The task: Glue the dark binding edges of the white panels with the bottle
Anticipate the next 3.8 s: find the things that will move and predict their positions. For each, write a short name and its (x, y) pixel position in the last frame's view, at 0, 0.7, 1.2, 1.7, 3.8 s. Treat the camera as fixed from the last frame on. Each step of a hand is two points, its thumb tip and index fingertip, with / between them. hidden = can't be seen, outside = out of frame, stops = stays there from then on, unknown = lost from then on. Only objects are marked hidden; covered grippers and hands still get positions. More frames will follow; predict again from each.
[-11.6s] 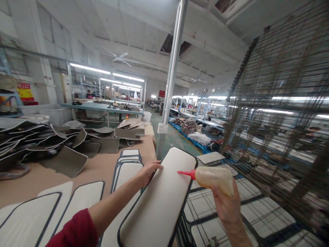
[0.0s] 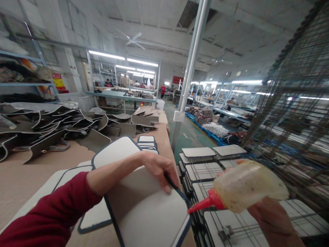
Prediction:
glue squeeze bottle with red nozzle: (244, 185) (234, 179) (232, 180) (230, 182) (227, 186)
white panel with dark binding: (147, 209) (137, 196) (133, 194) (130, 194) (128, 186)
left hand: (168, 208)/(177, 204) (164, 181)/(170, 181) (162, 173)/(167, 176) (162, 172)/(163, 175) (155, 150)/(158, 150)
right hand: (245, 190)/(236, 165) (233, 181)/(230, 162) unknown

